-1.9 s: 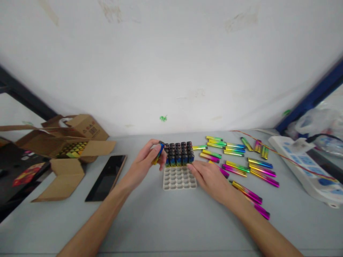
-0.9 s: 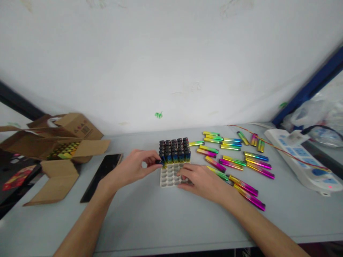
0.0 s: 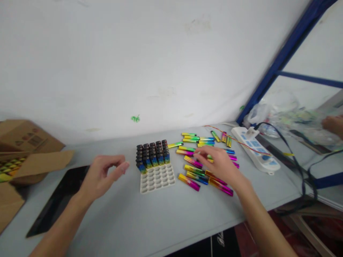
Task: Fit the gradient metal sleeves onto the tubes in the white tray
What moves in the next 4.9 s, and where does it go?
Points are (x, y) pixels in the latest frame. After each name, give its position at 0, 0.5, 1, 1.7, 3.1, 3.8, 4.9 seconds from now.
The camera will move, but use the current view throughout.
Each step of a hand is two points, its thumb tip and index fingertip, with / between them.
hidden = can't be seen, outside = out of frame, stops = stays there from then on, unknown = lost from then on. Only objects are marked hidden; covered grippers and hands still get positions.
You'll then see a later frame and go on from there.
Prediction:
blue-gold gradient lighter: (228, 151) (223, 149) (163, 171) (151, 171) (134, 164) (145, 165) hidden
left hand: (129, 163)/(118, 178) (142, 167)/(136, 182) (159, 170)/(161, 167) (159, 172)/(152, 169) (135, 157)/(141, 159) (147, 165)/(148, 161) (141, 166)/(144, 168)
right hand: (197, 155)/(194, 155) (225, 151)/(225, 151) (167, 173)/(164, 167) (178, 159)/(175, 157) (167, 185)/(166, 175) (166, 190)/(165, 179) (210, 145)/(208, 143)

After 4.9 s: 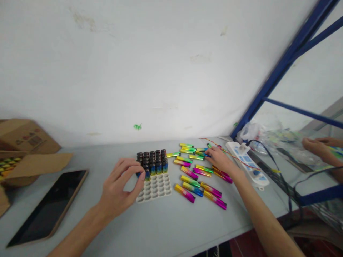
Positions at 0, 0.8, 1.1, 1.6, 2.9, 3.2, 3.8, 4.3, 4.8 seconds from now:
blue-gold gradient lighter: (204, 154) (151, 183) (148, 179) (147, 181) (148, 169) (150, 173) stops
left hand: (143, 173)/(146, 175) (163, 186)/(160, 183) (159, 181)/(156, 180) (160, 176)/(149, 194) (152, 171)/(152, 169) (153, 174)/(155, 170) (151, 173)/(155, 170) (152, 174)/(156, 169) (154, 175)/(157, 163)
right hand: (207, 157)/(205, 156) (174, 159)/(175, 162) (168, 171)/(169, 174) (167, 175)/(166, 174) (162, 200)/(161, 189) (161, 199)/(162, 190) (161, 199)/(161, 188) (159, 203)/(159, 188) (204, 151)/(203, 146)

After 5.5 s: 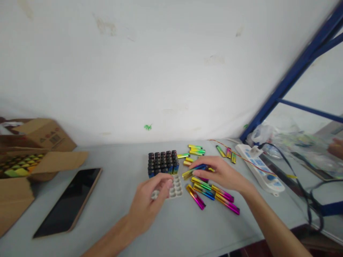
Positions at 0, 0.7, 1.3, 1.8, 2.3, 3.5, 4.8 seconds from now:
blue-gold gradient lighter: (195, 171) (174, 177) (166, 185) (160, 191) (162, 181) (167, 170) (167, 172)
left hand: (170, 183)/(174, 182) (178, 184)/(175, 186) (171, 172)/(172, 191) (171, 174)/(160, 193) (173, 180)/(162, 190) (173, 173)/(174, 169) (164, 172)/(168, 164)
right hand: (194, 173)/(191, 170) (176, 176)/(175, 173) (185, 164)/(180, 163) (185, 165)/(180, 163) (185, 163)/(181, 163) (180, 205)/(175, 197) (210, 181)/(206, 176)

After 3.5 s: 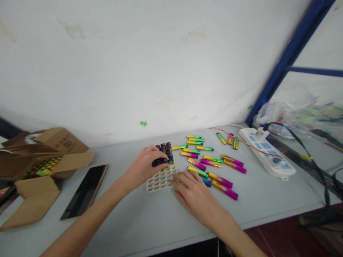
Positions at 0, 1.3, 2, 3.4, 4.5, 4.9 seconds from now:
blue-gold gradient lighter: (205, 181) (205, 181) (205, 181) (168, 171) (156, 169) (159, 159)
left hand: (167, 164)/(168, 160) (157, 164)/(158, 157) (148, 162)/(152, 159) (170, 171)/(172, 175) (160, 165)/(156, 179) (164, 152)/(164, 158)
right hand: (176, 193)/(170, 186) (204, 169)/(199, 165) (234, 170)/(232, 163) (165, 162)/(169, 160) (184, 149)/(183, 152) (176, 172)/(181, 174)

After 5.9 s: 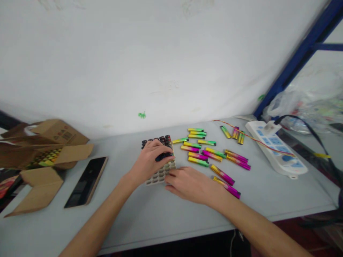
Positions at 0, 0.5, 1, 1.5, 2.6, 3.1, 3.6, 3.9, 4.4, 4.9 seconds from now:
green-gold gradient lighter: (215, 152) (215, 152) (215, 152) (215, 152) (215, 152) (215, 152) (215, 152) (215, 152) (216, 150) (209, 147)
left hand: (174, 156)/(172, 153) (172, 157)/(172, 153) (173, 158)/(173, 156) (154, 145)/(157, 142) (159, 165)/(153, 134) (158, 159)/(149, 130) (158, 160)/(146, 130) (155, 159)/(137, 129) (154, 169)/(155, 164) (161, 170)/(162, 175)
right hand: (166, 188)/(168, 184) (167, 187)/(168, 183) (167, 188)/(168, 183) (168, 181)/(168, 175) (169, 176)/(171, 171) (198, 133)/(207, 147) (210, 157)/(203, 153) (219, 155)/(217, 152) (224, 156)/(220, 154) (217, 147)/(216, 146)

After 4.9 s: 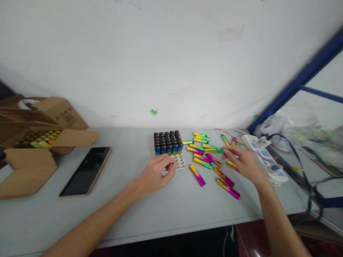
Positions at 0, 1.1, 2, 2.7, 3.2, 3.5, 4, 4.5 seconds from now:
green-gold gradient lighter: (215, 151) (160, 154) (152, 154) (159, 152) (161, 155) stops
green-gold gradient lighter: (210, 146) (210, 146) (210, 146) (210, 146) (210, 146) (210, 146) (207, 147) (198, 143)
left hand: (175, 165)/(175, 170) (169, 151)/(160, 164) (158, 145)/(156, 157) (162, 152)/(159, 149) (162, 154)/(159, 154) (165, 156)/(159, 148) (162, 153)/(148, 157) (159, 146)/(149, 162)
right hand: (224, 151)/(221, 150) (198, 144)/(197, 133) (197, 146)/(194, 136) (198, 146)/(192, 138) (203, 143)/(198, 137) (211, 141)/(209, 139) (205, 150)/(202, 148) (206, 142)/(204, 146)

